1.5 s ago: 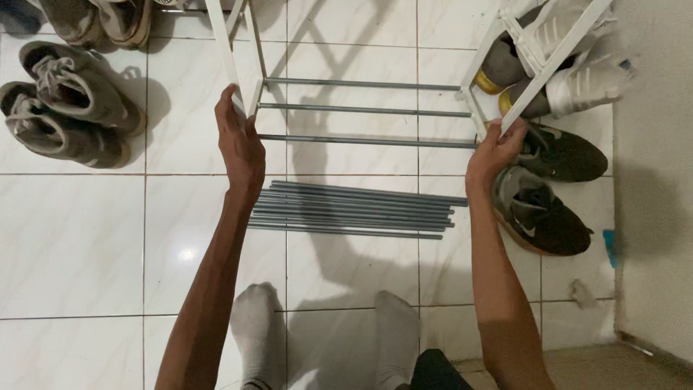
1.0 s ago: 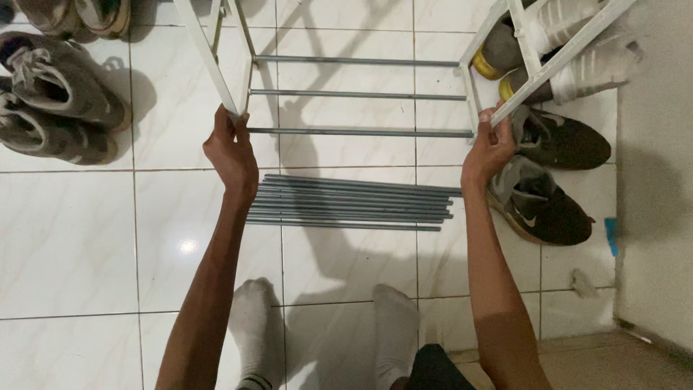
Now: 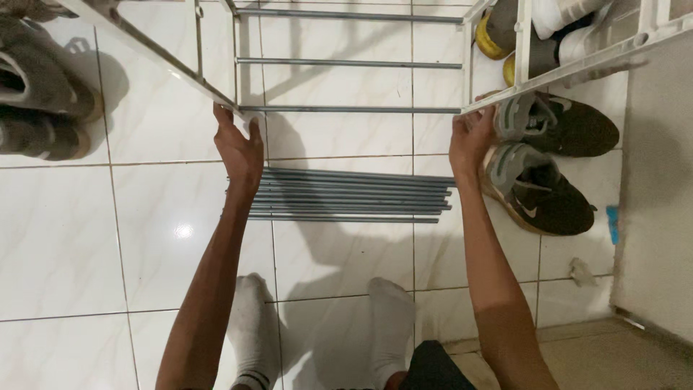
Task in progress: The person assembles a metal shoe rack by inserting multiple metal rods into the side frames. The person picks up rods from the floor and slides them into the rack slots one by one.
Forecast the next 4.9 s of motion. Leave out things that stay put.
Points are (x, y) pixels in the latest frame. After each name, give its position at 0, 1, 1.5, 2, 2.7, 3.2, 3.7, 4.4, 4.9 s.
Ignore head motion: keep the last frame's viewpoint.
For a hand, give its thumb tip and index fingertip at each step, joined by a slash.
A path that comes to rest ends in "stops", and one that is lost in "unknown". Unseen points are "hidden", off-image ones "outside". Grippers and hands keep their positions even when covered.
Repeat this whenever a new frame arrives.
white shoe rack frame with gray rods: (349, 63) (353, 56) (344, 41) stops
left hand: (254, 119)/(221, 94) (272, 112)/(236, 100) (272, 124)/(241, 111) (280, 59)/(273, 32) (368, 55)/(371, 47) (371, 56)/(371, 54) (330, 14)/outside (331, 8)/(333, 0) (341, 35)/(338, 10)
right hand: (457, 119)/(478, 98) (454, 116)/(470, 100) (437, 121)/(459, 110) (435, 63)/(457, 38) (388, 52)/(390, 44) (387, 53)/(390, 53) (367, 10)/outside outside (363, 40)/(368, 25)

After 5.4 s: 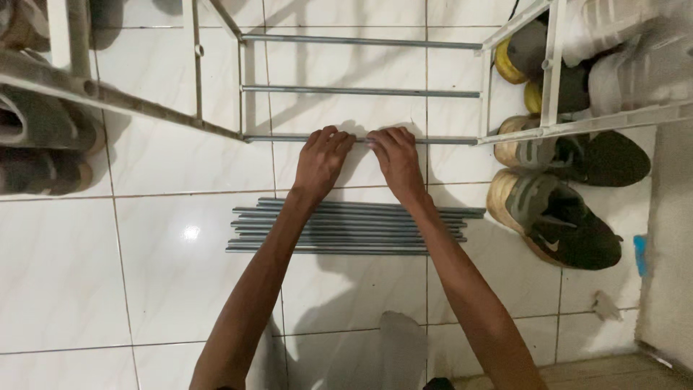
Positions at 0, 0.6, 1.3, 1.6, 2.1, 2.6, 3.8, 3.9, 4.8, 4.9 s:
left hand: (342, 150)/(351, 134) (346, 144)/(351, 139) (341, 144)/(350, 136) (340, 141)/(346, 137) (333, 141)/(337, 142) (333, 141)/(339, 133) (298, 203)/(302, 202) (296, 203)/(300, 203) (302, 201)/(303, 192) (304, 198)/(303, 192)
right hand: (369, 144)/(369, 137) (368, 146)/(370, 142) (359, 142)/(360, 137) (358, 139)/(364, 141) (370, 138)/(373, 141) (373, 138)/(367, 137) (322, 209)/(323, 200) (321, 213)/(322, 201) (331, 204)/(326, 197) (332, 204)/(326, 198)

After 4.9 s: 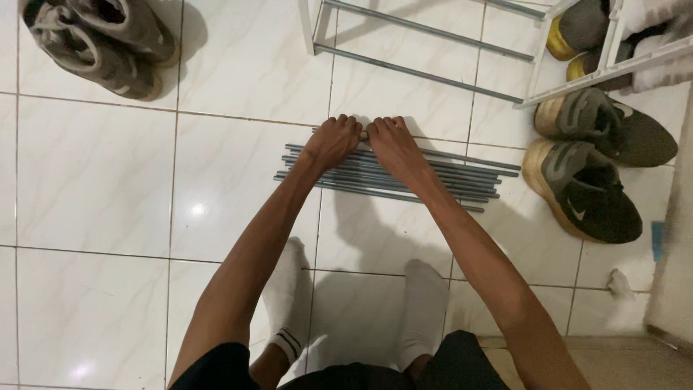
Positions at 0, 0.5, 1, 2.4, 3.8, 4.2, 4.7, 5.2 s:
gray metal rod: (412, 149) (443, 93) (526, 10) outside outside outside outside outside
left hand: (349, 137)/(348, 131) (355, 67)/(367, 58) (354, 3)/outside outside (322, 3)/outside outside outside outside
right hand: (378, 142)/(374, 136) (394, 74)/(393, 66) (417, 2)/outside outside outside outside outside outside

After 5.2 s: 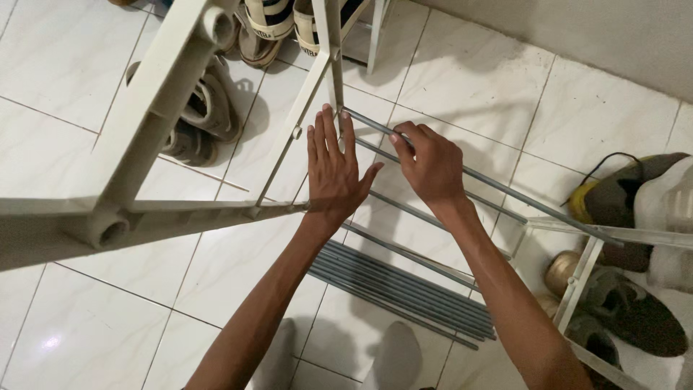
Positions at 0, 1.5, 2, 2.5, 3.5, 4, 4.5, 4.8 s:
gray metal rod: (482, 178) (475, 162) (475, 161) (474, 165) (475, 165) (477, 163) (481, 162) (475, 167)
left hand: (383, 164)/(342, 112) (374, 148)/(358, 101) (368, 155)/(364, 102) (366, 152)/(356, 100) (372, 151)/(366, 101) (457, 189)/(469, 149) (545, 211)/(583, 189) (559, 219)/(594, 197)
right hand: (394, 136)/(395, 133) (382, 126)/(383, 118) (385, 125)/(381, 126) (371, 121)/(371, 111) (385, 120)/(389, 122) (496, 177)/(500, 170) (572, 230)/(603, 217) (571, 235)/(602, 222)

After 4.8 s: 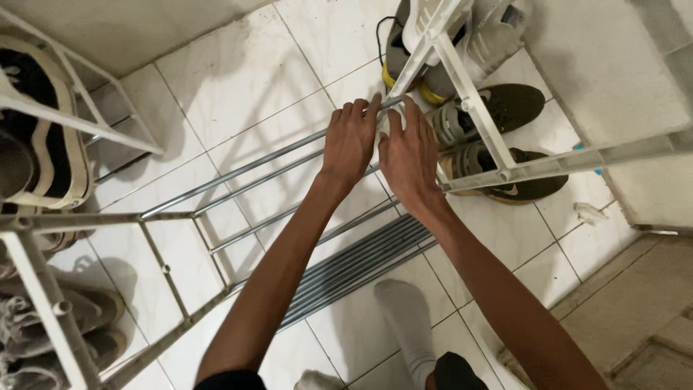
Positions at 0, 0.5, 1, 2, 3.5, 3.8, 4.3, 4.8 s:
left hand: (372, 132)/(375, 95) (381, 108)/(389, 90) (377, 106)/(389, 89) (373, 129)/(388, 90) (364, 115)/(353, 116) (353, 118)/(340, 120) (351, 111)/(340, 127) (346, 121)/(339, 114)
right hand: (385, 138)/(392, 111) (385, 139)/(393, 113) (385, 139)/(395, 115) (378, 133)/(383, 111) (374, 125)/(391, 128) (369, 129)/(382, 129) (367, 126)/(384, 136) (369, 123)/(381, 128)

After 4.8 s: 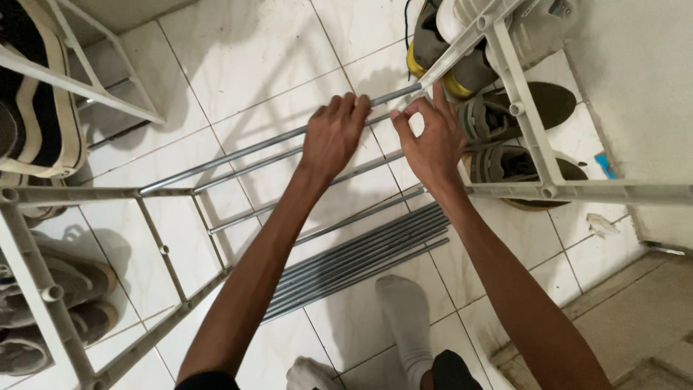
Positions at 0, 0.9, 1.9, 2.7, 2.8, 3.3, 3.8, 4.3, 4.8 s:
gray metal rod: (281, 138) (282, 144) (261, 154) (261, 154) (261, 154) hidden hidden hidden hidden
left hand: (369, 110)/(361, 102) (369, 106)/(348, 129) (320, 222)/(312, 188) (276, 216)/(283, 201) (274, 214)/(281, 199) (269, 191)/(273, 183) (318, 230)/(317, 215) (345, 261)/(340, 250) (356, 267)/(351, 249)
right hand: (393, 113)/(405, 120) (388, 116)/(408, 127) (341, 220)/(339, 190) (331, 186)/(328, 187) (324, 183)/(323, 183) (325, 169)/(327, 170) (358, 227)/(358, 215) (384, 249)/(382, 241) (377, 250)/(379, 242)

